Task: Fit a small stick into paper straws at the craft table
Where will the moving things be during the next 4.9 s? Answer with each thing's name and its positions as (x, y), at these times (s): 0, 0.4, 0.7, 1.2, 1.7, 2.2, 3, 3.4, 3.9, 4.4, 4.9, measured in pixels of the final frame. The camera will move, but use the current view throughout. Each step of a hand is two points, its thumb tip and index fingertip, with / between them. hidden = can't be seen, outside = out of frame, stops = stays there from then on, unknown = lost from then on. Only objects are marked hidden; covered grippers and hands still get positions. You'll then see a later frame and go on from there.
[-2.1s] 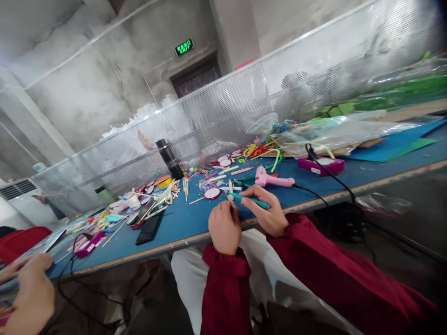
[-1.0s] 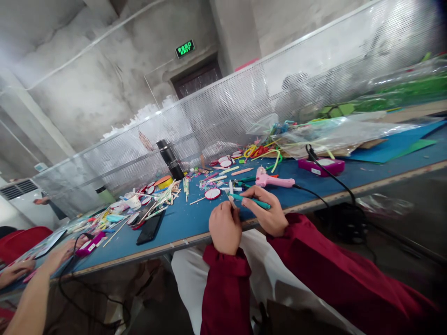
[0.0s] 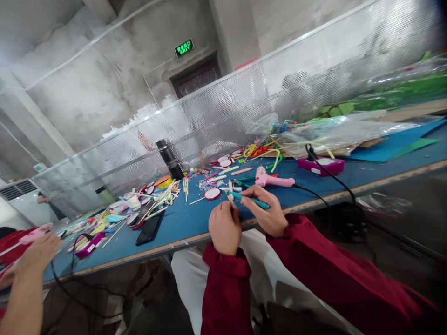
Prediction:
teal marker: (251, 200) (251, 201) (251, 201) (251, 201) (252, 201) (252, 201) (258, 194) (244, 183) (232, 191) stops
right hand: (242, 196)/(242, 197) (242, 198)/(241, 198) (241, 198)/(240, 199) (242, 198)/(241, 199) (242, 197)/(241, 197) (242, 197)/(241, 198) (249, 192)/(247, 189) (247, 186)/(237, 178) (235, 191)/(232, 189) (234, 191)/(235, 191) (237, 184)/(235, 184)

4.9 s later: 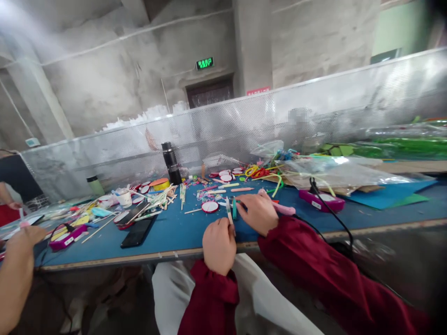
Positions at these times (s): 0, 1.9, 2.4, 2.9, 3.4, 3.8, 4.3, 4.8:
pale yellow marker: (229, 186) (229, 186) (234, 192) (242, 202) (255, 218) (252, 225) stops

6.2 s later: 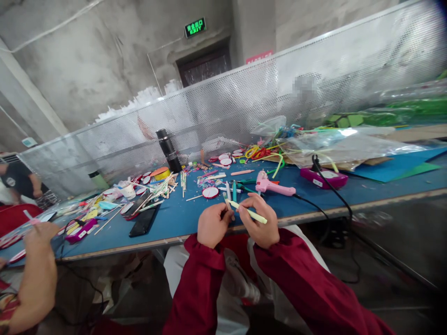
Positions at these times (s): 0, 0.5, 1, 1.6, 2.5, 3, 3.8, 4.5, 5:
pale yellow marker: (248, 212) (248, 212) (246, 212) (247, 211) (263, 199) (257, 207) (248, 210) (253, 206) (256, 185)
right hand: (242, 206)/(242, 211) (242, 207)/(242, 210) (240, 207)/(240, 212) (241, 206)/(241, 213) (256, 194)/(250, 199) (244, 199)/(246, 208) (239, 204)/(239, 212) (242, 204)/(239, 205) (255, 200)/(250, 185)

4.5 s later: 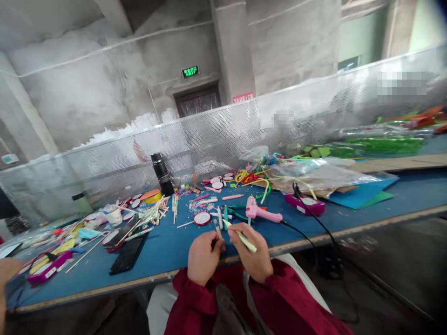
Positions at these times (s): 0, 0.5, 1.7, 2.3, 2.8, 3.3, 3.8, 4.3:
pale yellow marker: (241, 236) (242, 217) (233, 184) (213, 198) stops
pale pink marker: (233, 197) (233, 197) (233, 197) (233, 197) (223, 183) (241, 242) stops
right hand: (232, 232)/(229, 233) (244, 228)/(238, 212) (239, 178)/(233, 181) (220, 173)/(221, 167) (218, 159)/(220, 161) (234, 242)/(230, 242) (228, 236)/(228, 241) (230, 237)/(230, 241)

